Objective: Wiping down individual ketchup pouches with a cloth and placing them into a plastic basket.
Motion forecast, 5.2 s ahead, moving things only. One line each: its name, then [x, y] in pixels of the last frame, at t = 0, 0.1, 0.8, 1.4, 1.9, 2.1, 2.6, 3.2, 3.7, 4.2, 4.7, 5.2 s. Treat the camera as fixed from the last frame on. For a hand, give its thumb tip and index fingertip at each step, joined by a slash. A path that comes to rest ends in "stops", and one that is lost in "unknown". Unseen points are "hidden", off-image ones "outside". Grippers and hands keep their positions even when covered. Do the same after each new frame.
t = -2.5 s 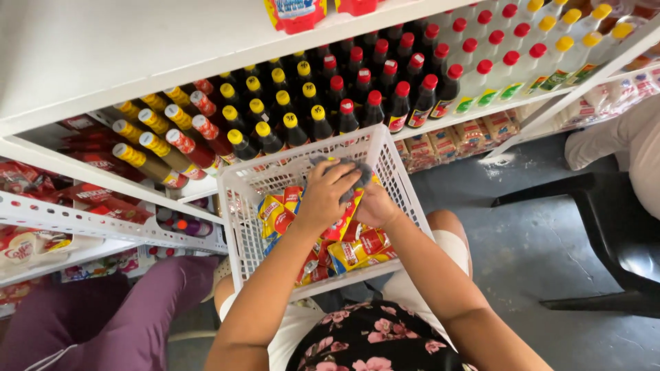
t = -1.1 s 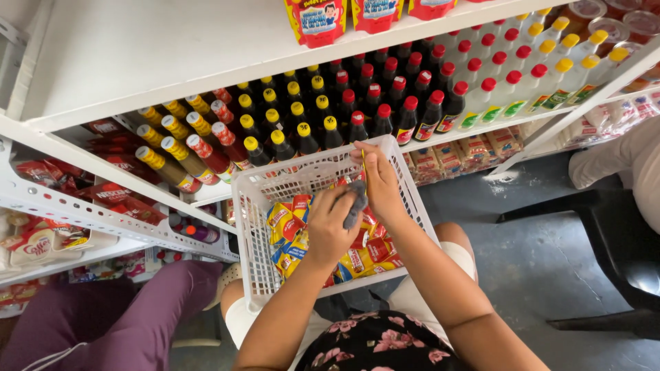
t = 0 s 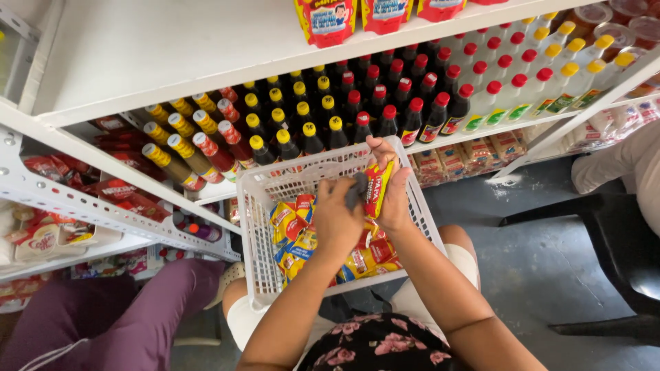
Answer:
gray cloth: [356, 191] [344, 192] [298, 211] [302, 175] [292, 178] [286, 180] [311, 196] [287, 201] [282, 199] [263, 184] [246, 169] outside
Papa banana ketchup pouch: [377, 189] [373, 187] [336, 192] [342, 189] [339, 176] [349, 147] [348, 151] [339, 157] [323, 174] [316, 173] [308, 149] outside
left hand: [359, 201]/[356, 182] [346, 199]/[344, 184] [322, 182]/[317, 180] [333, 180]/[318, 170] [324, 180]/[309, 175] [311, 173]/[295, 160] [337, 186]/[320, 167] [312, 208]/[297, 178] [310, 198]/[306, 178] [303, 161]/[290, 147] [288, 156]/[273, 133] outside
right hand: [410, 170]/[376, 164] [406, 163]/[379, 158] [340, 175]/[335, 173] [341, 168]/[342, 168] [345, 154]/[341, 155] [357, 127]/[351, 130] [358, 128]/[347, 131] [350, 132]/[341, 132] [331, 144]/[323, 151] [323, 152]/[323, 160] [321, 125]/[321, 135] [256, 28]/[268, 17]

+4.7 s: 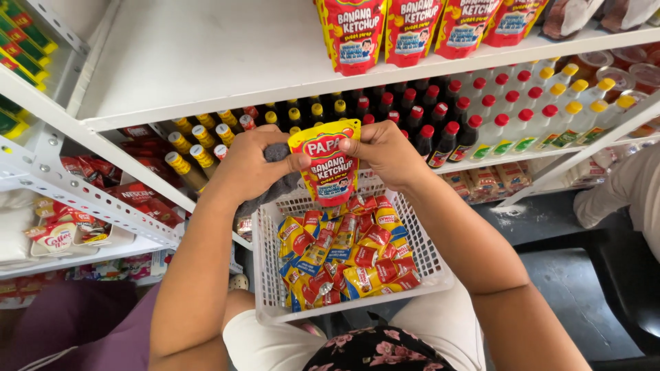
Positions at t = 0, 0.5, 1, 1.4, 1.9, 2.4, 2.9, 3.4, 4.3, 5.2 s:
gray cloth: [272, 177] [187, 8] outside outside outside outside outside [259, 92] [315, 223] [304, 227]
Papa banana ketchup pouch: [328, 163] outside outside outside outside outside outside hidden hidden hidden
left hand: [311, 167]/[297, 148] outside outside outside outside outside outside [277, 76]/[259, 54] [321, 213]/[313, 210] [297, 210]/[294, 213]
right hand: [340, 143]/[338, 152] [291, 59]/[301, 51] [263, 68]/[267, 29] [257, 67]/[259, 29] [254, 69]/[257, 29] [254, 67]/[260, 30] [257, 67]/[264, 35] [284, 107]/[280, 78] [374, 206]/[372, 197] [368, 227]/[366, 217]

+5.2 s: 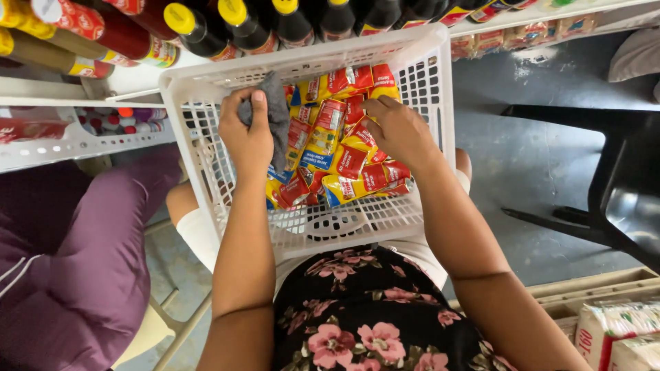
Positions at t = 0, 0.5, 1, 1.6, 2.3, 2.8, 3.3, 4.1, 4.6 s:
gray cloth: [272, 118] [331, 155] [284, 162] [270, 102] [436, 75] [406, 146] [404, 123] [346, 148] [334, 147]
Mang Tomas sauce pouch: hidden hidden hidden [349, 123] [374, 138] [394, 97] [402, 173] [406, 120] [404, 105]
left hand: [260, 93]/[255, 94] [340, 145]/[337, 129] [326, 160]/[325, 157] [327, 124]/[322, 125] [429, 108]/[452, 76] [400, 159]/[412, 143] [395, 116]/[398, 89] [370, 118]/[391, 94] [348, 118]/[381, 82]
right hand: [365, 121]/[363, 104] [368, 122]/[365, 105] [367, 117]/[366, 98] [348, 141]/[338, 91] [489, 99]/[392, 48] [450, 82]/[400, 29] [493, 120]/[424, 129] [445, 67]/[422, 75] [441, 55]/[417, 52]

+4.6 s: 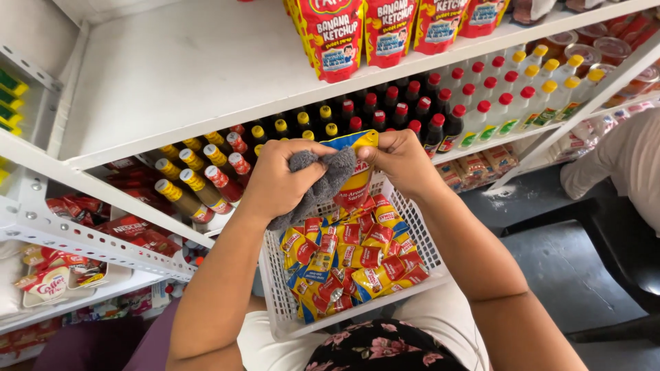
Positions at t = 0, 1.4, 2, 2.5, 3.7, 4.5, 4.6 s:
gray cloth: [320, 180] outside outside outside [188, 4] [357, 236] [353, 244]
Mang Tomas sauce pouch: [352, 172] outside outside outside outside hidden hidden
left hand: [321, 167]/[330, 155] outside outside outside outside [356, 232]/[355, 212] [354, 233]/[358, 207]
right hand: [360, 152]/[354, 155] [241, 68]/[250, 35] [239, 66]/[250, 33] [238, 67]/[249, 35] [249, 86]/[258, 63] [376, 197]/[377, 197] [378, 199]/[378, 199]

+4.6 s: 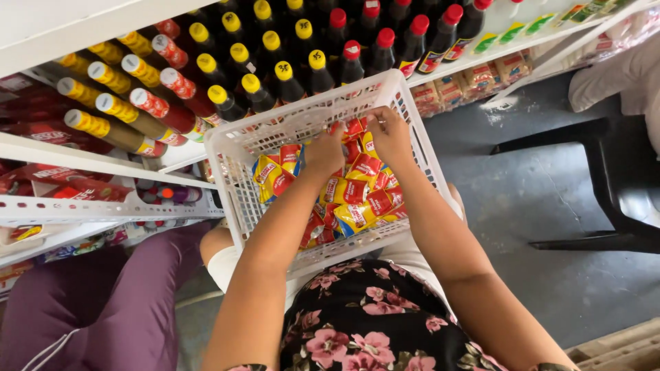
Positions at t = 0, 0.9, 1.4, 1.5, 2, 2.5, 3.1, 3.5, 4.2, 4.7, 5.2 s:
gray cloth: [338, 168] [295, 139] [324, 139] [354, 115] [364, 136] [319, 145] [347, 191] [320, 149] [303, 148] [301, 175] [287, 157]
Mang Tomas sauce pouch: [345, 131] [345, 137] [359, 146] [356, 158] [359, 137] [386, 156] [399, 145] [354, 144] [344, 130] [351, 88] [339, 108]
left hand: [340, 155]/[344, 124] [330, 154]/[337, 150] [329, 153]/[328, 138] [367, 141]/[360, 108] [369, 159]/[374, 144] [314, 141]/[309, 128] [353, 184]/[360, 167] [327, 135]/[335, 119] [303, 130]/[310, 113] [296, 138]/[316, 138] [289, 131]/[282, 114]
right hand: [370, 117]/[370, 117] [378, 106]/[358, 125] [381, 111]/[351, 107] [384, 117]/[352, 112] [401, 106]/[355, 98] [414, 108]/[386, 131] [436, 94]/[410, 107] [368, 97]/[362, 100] [358, 83]/[350, 97] [387, 61]/[368, 61] [363, 66]/[347, 83]

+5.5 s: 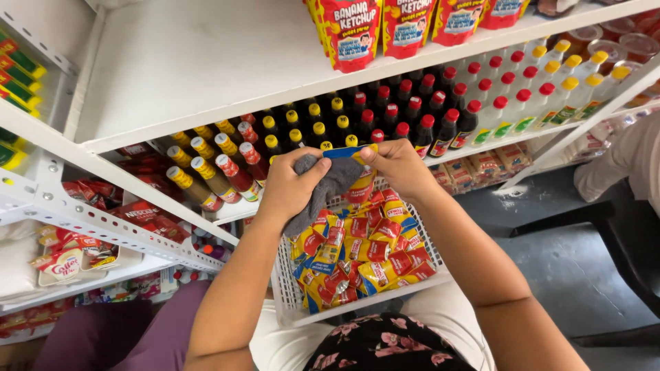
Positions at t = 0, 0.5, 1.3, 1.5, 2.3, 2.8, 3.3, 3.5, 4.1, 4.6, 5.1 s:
gray cloth: [322, 188] [187, 12] outside outside outside outside outside outside [328, 216] [341, 254] [336, 217]
Mang Tomas sauce pouch: [356, 175] outside outside outside outside outside outside outside hidden hidden hidden
Mang Tomas sauce pouch: hidden hidden hidden hidden hidden hidden hidden hidden hidden [335, 238] [336, 191]
left hand: [328, 163]/[323, 158] outside outside outside outside outside outside outside [341, 216]/[329, 202] [338, 253]/[339, 237] [337, 216]/[330, 211]
right hand: [362, 150]/[355, 162] [297, 62]/[299, 58] [243, 57]/[259, 34] [241, 59]/[258, 34] [238, 59]/[255, 29] [240, 59]/[257, 31] [239, 55]/[257, 30] [241, 60]/[258, 32] [359, 204]/[356, 193] [362, 209]/[364, 205] [373, 195]/[353, 217]

